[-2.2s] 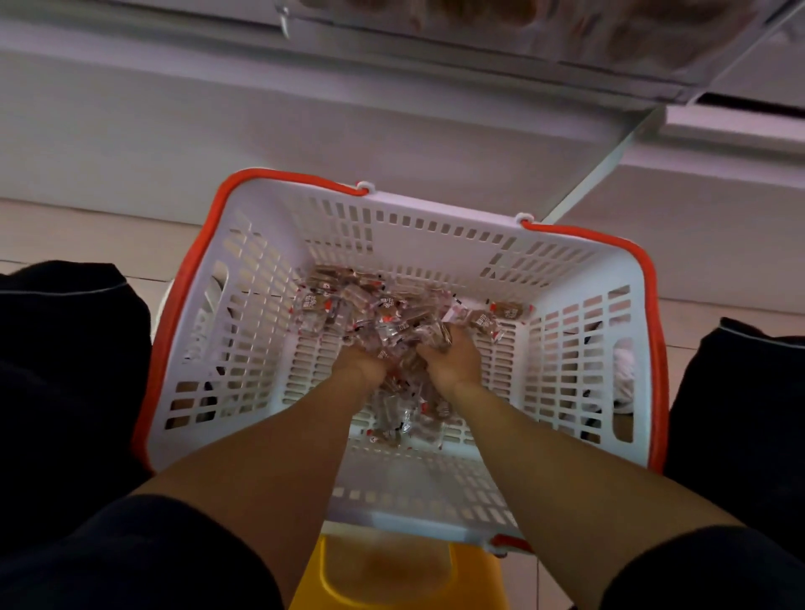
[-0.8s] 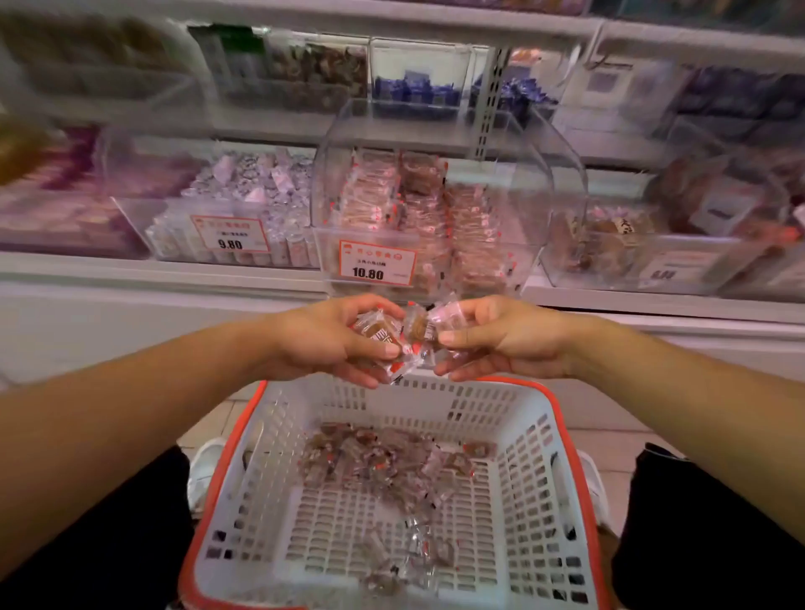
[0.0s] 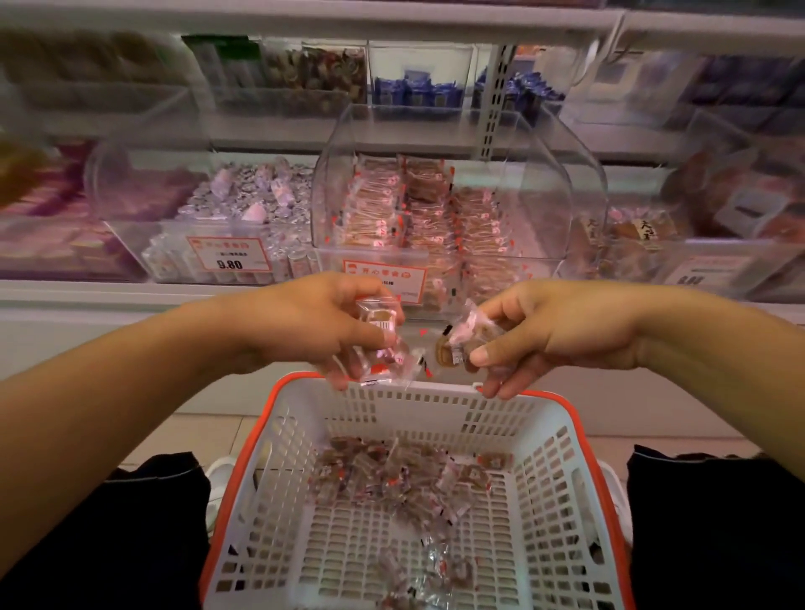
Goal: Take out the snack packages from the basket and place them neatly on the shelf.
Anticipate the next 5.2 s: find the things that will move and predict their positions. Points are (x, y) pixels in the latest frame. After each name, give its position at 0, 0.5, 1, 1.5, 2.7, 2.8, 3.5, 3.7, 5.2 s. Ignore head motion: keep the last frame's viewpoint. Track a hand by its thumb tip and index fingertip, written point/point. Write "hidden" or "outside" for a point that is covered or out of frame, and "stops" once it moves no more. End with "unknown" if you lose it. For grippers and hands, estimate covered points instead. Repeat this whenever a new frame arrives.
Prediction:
bunch of clear-wrapped brown snack packets: (421, 345) (433, 284) (450, 281) (419, 268) (440, 225) (438, 178) (423, 191) (419, 196) hidden
left hand: (391, 336)/(401, 324) (415, 220)/(403, 264) (458, 259)/(433, 258) (383, 212)/(423, 238) (414, 175)/(421, 188) (388, 127)/(388, 146) (325, 204)/(306, 247) (323, 202)/(306, 244) (408, 544)/(355, 517)
right hand: (473, 366)/(454, 357) (442, 312)/(430, 266) (437, 322)/(455, 214) (398, 299)/(437, 184) (413, 265)/(416, 221) (415, 216)/(422, 182) (420, 207)/(418, 162) (421, 205)/(414, 157) (415, 539)/(463, 466)

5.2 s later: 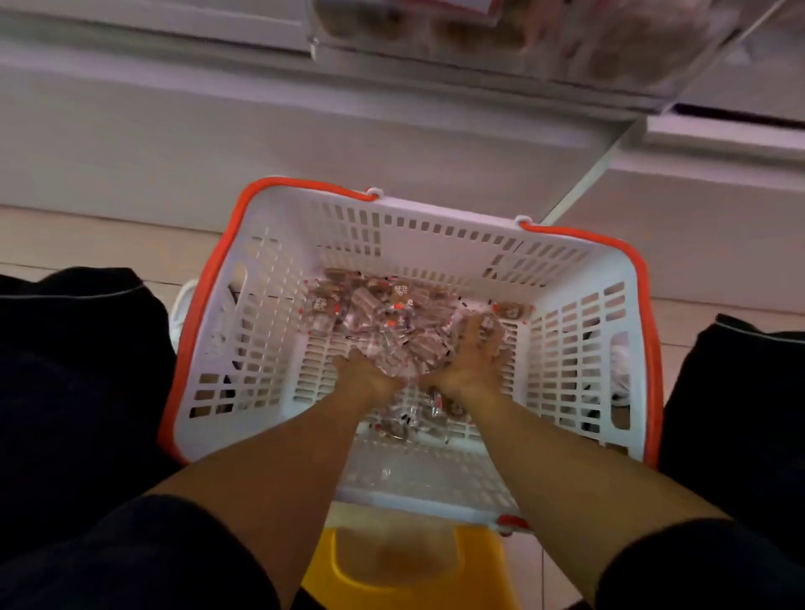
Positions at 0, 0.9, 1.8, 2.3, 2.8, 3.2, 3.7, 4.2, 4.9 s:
bunch of clear-wrapped brown snack packets: hidden (431, 395) (601, 105) hidden hidden outside outside hidden outside
left hand: (407, 381)/(352, 351) (411, 395)/(404, 398) (566, 47)/outside outside outside unknown
right hand: (414, 378)/(476, 314) (451, 386)/(459, 381) (742, 99)/(688, 61) unknown

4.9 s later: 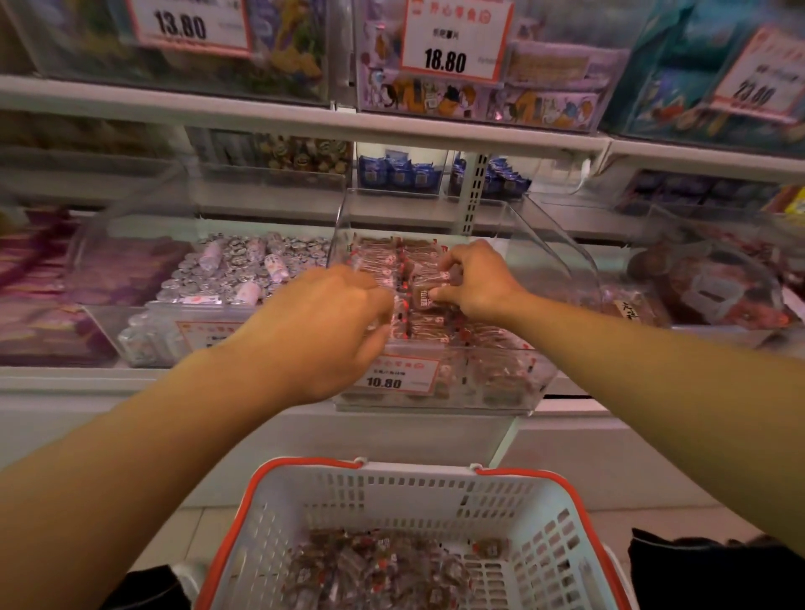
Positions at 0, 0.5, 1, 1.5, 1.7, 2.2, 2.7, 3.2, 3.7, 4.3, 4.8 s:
bunch of clear-wrapped brown snack packets: (434, 284) (423, 298) stops
bunch of clear-wrapped brown snack packets: hidden hidden hidden hidden hidden outside outside outside (484, 555) (545, 439) (504, 396)
left hand: (397, 321)/(391, 319) (402, 324)/(393, 331) (416, 349)/(388, 366) outside outside outside outside (431, 568)/outside (442, 536)/(484, 562) (534, 403)/(559, 429) (477, 459)/(484, 387)
right hand: (428, 292)/(439, 267) (427, 302)/(426, 255) (445, 252)/(444, 227) outside outside outside (427, 603)/(437, 575) (430, 609)/(426, 595) (449, 458)/(455, 471) (562, 264)/(480, 330) (485, 436)/(457, 379)

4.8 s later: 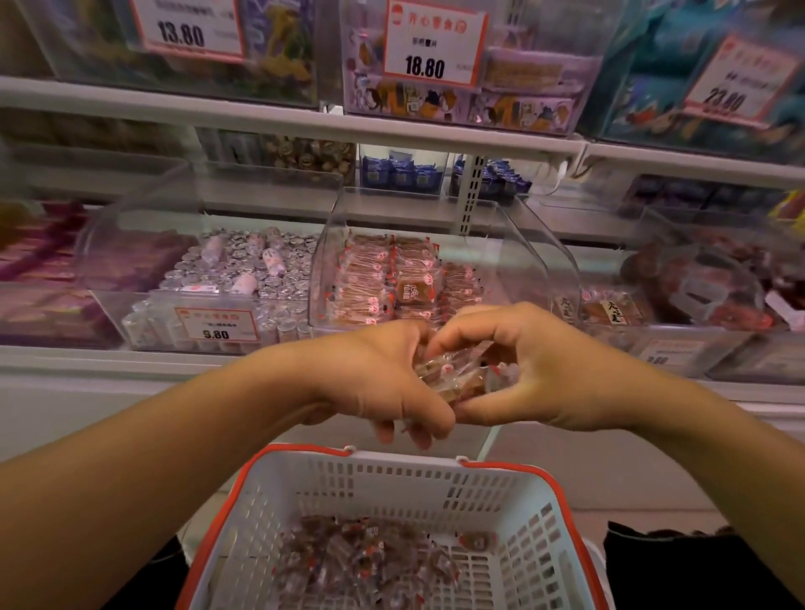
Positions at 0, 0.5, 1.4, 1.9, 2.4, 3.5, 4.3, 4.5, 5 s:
bunch of clear-wrapped brown snack packets: (458, 375) (423, 297) (410, 306) stops
bunch of clear-wrapped brown snack packets: hidden hidden hidden hidden hidden hidden outside outside (408, 482)
left hand: (441, 438)/(455, 373) (359, 241)/(364, 231) (376, 285)/(383, 266) (384, 291)/(390, 273) (391, 295)/(395, 286) (336, 571)/(293, 531) outside outside (368, 509)/(401, 499)
right hand: (448, 416)/(425, 364) (421, 303)/(447, 296) (434, 308)/(413, 247) (415, 239)/(424, 247) (428, 225)/(427, 247) (425, 558)/(467, 537) (417, 609)/outside (420, 599)/outside (439, 503)/(427, 467)

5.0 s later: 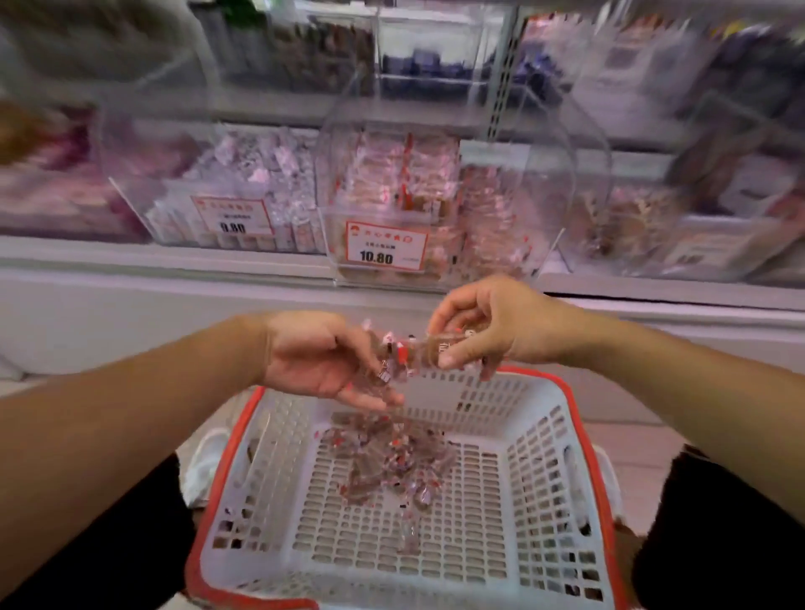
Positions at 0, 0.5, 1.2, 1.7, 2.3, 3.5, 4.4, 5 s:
bunch of clear-wrapped brown snack packets: (415, 355) (417, 280) (423, 284) (432, 258) (438, 186) (435, 191) hidden hidden
left hand: (376, 376)/(408, 372) (446, 255)/(454, 313) (470, 307)/(468, 316) (436, 329)/(448, 306) (386, 134)/(392, 119) (423, 195)/(425, 172) (370, 476)/(321, 452) (389, 471)/(367, 467)
right hand: (443, 371)/(434, 343) (452, 313)/(420, 245) (435, 299)/(430, 241) (423, 295)/(408, 228) (442, 207)/(448, 181) (427, 172)/(447, 165) (416, 514)/(457, 434) (410, 495)/(432, 467)

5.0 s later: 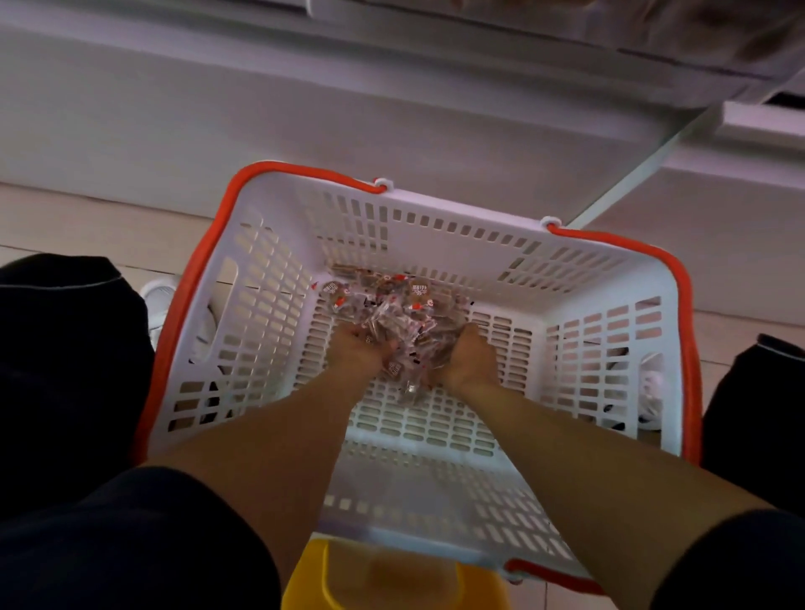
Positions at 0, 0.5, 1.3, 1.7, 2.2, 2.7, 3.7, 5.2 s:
bunch of clear-wrapped brown snack packets: (413, 355) (413, 387) (410, 378) (416, 354) (736, 37) hidden hidden outside
left hand: (400, 343)/(374, 334) (375, 356)/(373, 373) (398, 370)/(409, 387) (411, 343)/(429, 367) (623, 78)/(788, 143) unknown
right hand: (423, 370)/(452, 341) (421, 402)/(454, 397) (428, 399)/(431, 376) (412, 387)/(423, 342) (619, 214)/outside unknown

